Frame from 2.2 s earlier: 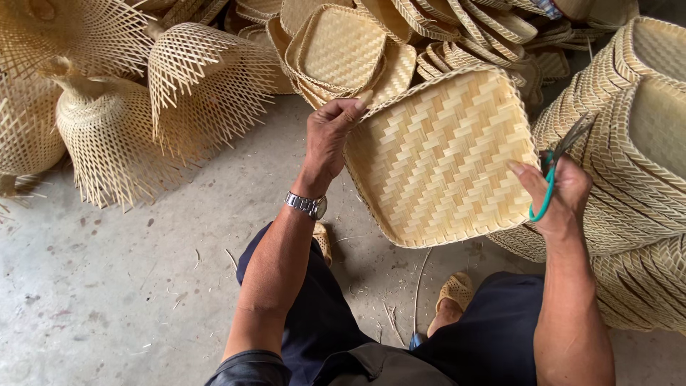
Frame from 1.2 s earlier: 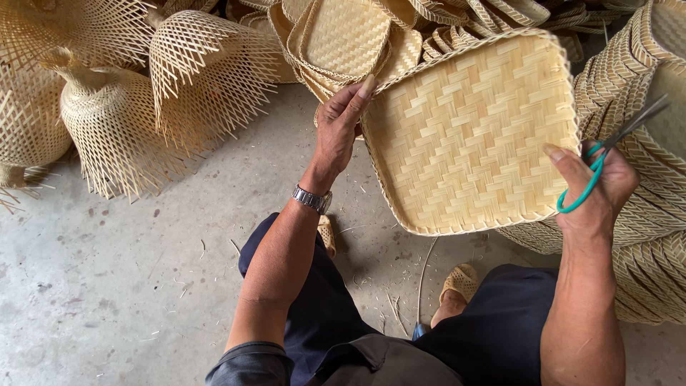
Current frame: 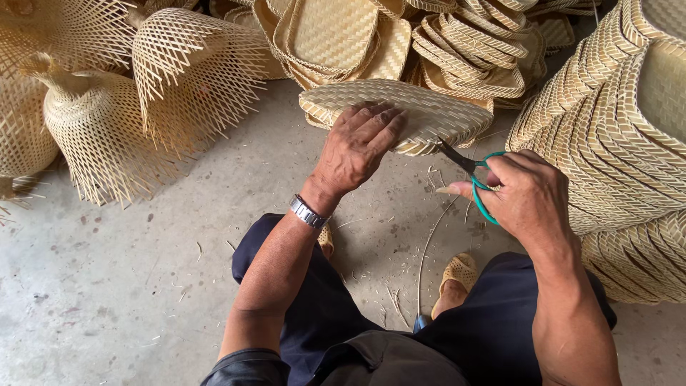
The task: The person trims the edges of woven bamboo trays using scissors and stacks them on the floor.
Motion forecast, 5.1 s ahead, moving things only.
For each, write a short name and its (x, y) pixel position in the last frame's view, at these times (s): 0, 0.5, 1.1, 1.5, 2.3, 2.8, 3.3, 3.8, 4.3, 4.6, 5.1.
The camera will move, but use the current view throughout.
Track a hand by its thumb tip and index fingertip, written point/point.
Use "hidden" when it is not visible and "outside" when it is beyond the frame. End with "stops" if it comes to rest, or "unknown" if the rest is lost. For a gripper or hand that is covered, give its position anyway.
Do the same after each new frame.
green-handled scissors: (473, 172) (476, 176) (568, 148) (546, 144) (601, 142) (575, 142) (568, 143) outside outside outside hidden
square woven bamboo tray: (399, 114) (407, 117) (432, 91) (449, 76) (497, 103) (463, 55) (482, 49) (683, 77) outside outside outside
left hand: (395, 136)/(405, 115) (392, 140)/(407, 117) (342, 90)/(347, 78) (344, 96)/(351, 89) (364, 103)/(384, 97) (340, 92)/(357, 80) (352, 94)/(369, 78) (366, 98)/(390, 90) (385, 99)/(406, 99) (401, 108)/(416, 109) (392, 109)/(402, 112)
right hand: (453, 190)/(489, 181) (461, 188)/(502, 186) (556, 141)/(540, 145) (524, 148)/(510, 138) (571, 133)/(571, 144) (543, 136)/(538, 139) (545, 132)/(555, 148) (681, 177)/(673, 190) outside outside outside

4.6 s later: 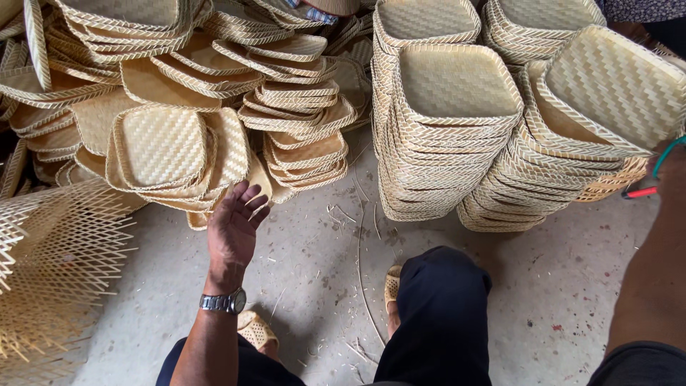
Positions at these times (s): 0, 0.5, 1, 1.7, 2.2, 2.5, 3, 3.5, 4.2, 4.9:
green-handled scissors: (671, 152) hidden hidden (535, 120) (536, 124) (523, 130) (355, 235) (345, 256) (338, 250) (330, 209)
square woven bamboo tray: (620, 88) (594, 83) (593, 81) (590, 77) (585, 90) (553, 87) (553, 87) hidden hidden hidden
square woven bamboo tray: (161, 146) (161, 146) (161, 146) (161, 146) (161, 146) (161, 146) (161, 146) (161, 146) (161, 146) (179, 154)
left hand: (226, 196)/(245, 185) (227, 195)/(243, 189) (242, 193)/(258, 188) (259, 180)/(272, 175) (259, 183)/(272, 176) (256, 187)/(270, 176) (249, 178)/(258, 169) (188, 183)/(192, 178) (210, 173)/(193, 154) (224, 197)/(226, 190)

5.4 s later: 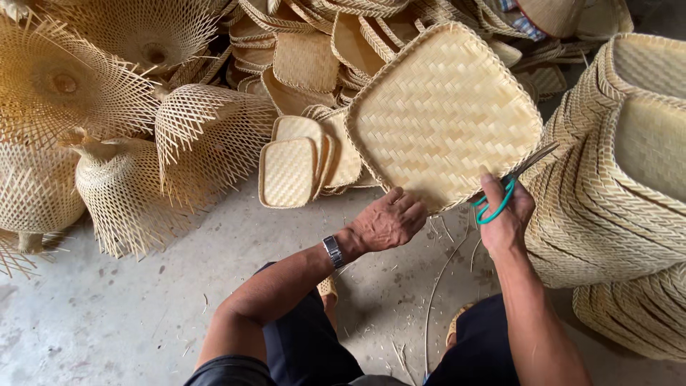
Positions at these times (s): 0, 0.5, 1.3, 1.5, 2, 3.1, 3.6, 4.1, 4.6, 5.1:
green-handled scissors: (508, 182) (541, 187) (517, 186) (511, 192) (504, 194) (542, 212) (549, 212) (555, 200) (554, 170) (421, 200)
square woven bamboo tray: (444, 118) (460, 143) (419, 169) (412, 181) (400, 197) (419, 202) (433, 213) (410, 84) (417, 96) (384, 86)
left hand: (409, 223)/(419, 209) (277, 131)/(280, 117) (320, 137)/(327, 116) (349, 146)/(323, 105) (341, 142)/(336, 121) (340, 147)/(338, 118) (341, 153)/(362, 131) (313, 123)/(325, 109) (358, 145)/(367, 135) (351, 143)/(352, 140)
right hand: (489, 175)/(491, 185) (520, 181)/(522, 197) (491, 184)/(500, 206) (485, 189)/(493, 211) (481, 195)/(489, 214) (514, 209)/(522, 229) (522, 212)/(533, 217) (531, 185)/(534, 179) (527, 149)/(538, 143) (413, 223)/(444, 202)

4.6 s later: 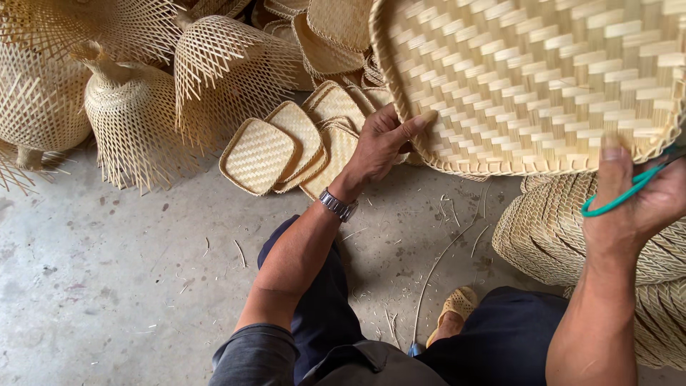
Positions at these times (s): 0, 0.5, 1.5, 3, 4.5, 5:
green-handled scissors: (645, 177) (476, 187) (477, 188) (474, 187) (613, 176) (626, 175)
square woven bamboo tray: (531, 70) (497, 52) (504, 63) (532, 74) (498, 112) (524, 116)
left hand: (419, 119)/(429, 110) (415, 114)/(416, 112) (421, 124)/(420, 124) (438, 135)/(440, 118) (407, 113)/(415, 117) (395, 110)/(418, 108)
right hand: (620, 150)/(630, 145) (461, 210)/(500, 193) (458, 211)/(501, 208) (466, 200)/(497, 202) (589, 165)/(589, 165) (591, 163)/(592, 176)

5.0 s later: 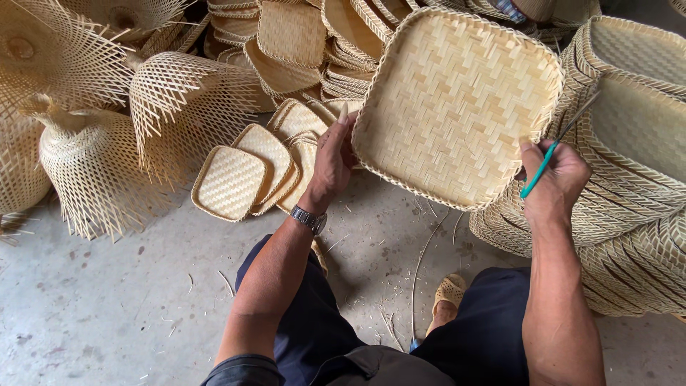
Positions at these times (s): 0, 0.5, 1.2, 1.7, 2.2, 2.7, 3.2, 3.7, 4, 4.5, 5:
green-handled scissors: (553, 148) (517, 151) (436, 179) (417, 169) (412, 215) (533, 149) (542, 155) (544, 156) (540, 160) (542, 160) (523, 167)
square woven bamboo tray: (458, 108) (417, 89) (403, 96) (418, 101) (421, 127) (428, 115) (440, 114) (447, 112) (442, 113) (443, 114) (428, 117)
left hand: (341, 119)/(364, 114) (345, 129)/(349, 114) (335, 125)/(332, 104) (343, 129)/(341, 109) (349, 130)/(350, 115) (359, 130)/(327, 91) (363, 128)/(334, 94) (394, 163)/(401, 132) (392, 149)/(385, 126) (406, 166)/(396, 120) (419, 169)/(419, 141)
right hand: (523, 141)/(526, 153) (491, 149)/(492, 150) (428, 197)/(441, 196) (425, 193)/(434, 196) (421, 207)/(432, 208) (505, 153)/(509, 169) (519, 160)/(521, 173) (518, 158)/(523, 173) (516, 164)/(519, 178) (518, 164)/(521, 178) (502, 159)/(508, 172)

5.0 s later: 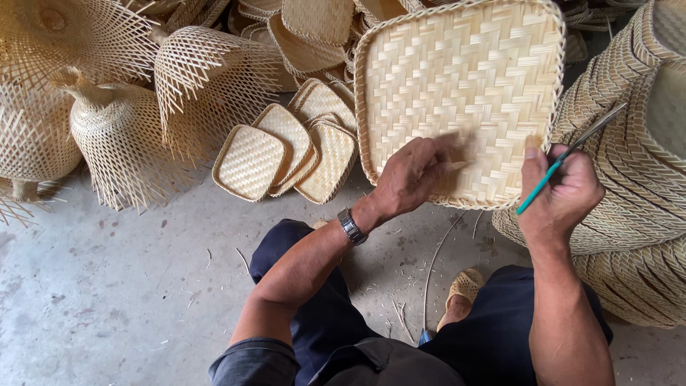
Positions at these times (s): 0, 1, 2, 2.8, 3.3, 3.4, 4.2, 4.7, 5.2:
green-handled scissors: (561, 161) (609, 147) (529, 163) (561, 153) (527, 175) (492, 166) (448, 175) (478, 159) (464, 170)
square woven bamboo tray: (459, 103) (479, 64) (458, 49) (448, 49) (479, 64) (489, 82) (498, 104) (494, 109) (501, 114)
left hand: (445, 158)/(448, 128) (378, 117)/(382, 101) (360, 112)/(356, 90) (353, 107)/(354, 90) (374, 114)/(379, 102) (388, 122)/(393, 117) (400, 128)/(405, 132) (394, 120)/(400, 133) (401, 125)/(404, 137)
right hand: (538, 152)/(543, 166) (578, 142)/(565, 141) (534, 171)/(500, 181) (556, 167)/(522, 167) (502, 171)/(516, 171) (475, 177)/(494, 184) (448, 178)/(463, 183) (473, 171)/(485, 175) (459, 179)/(475, 192)

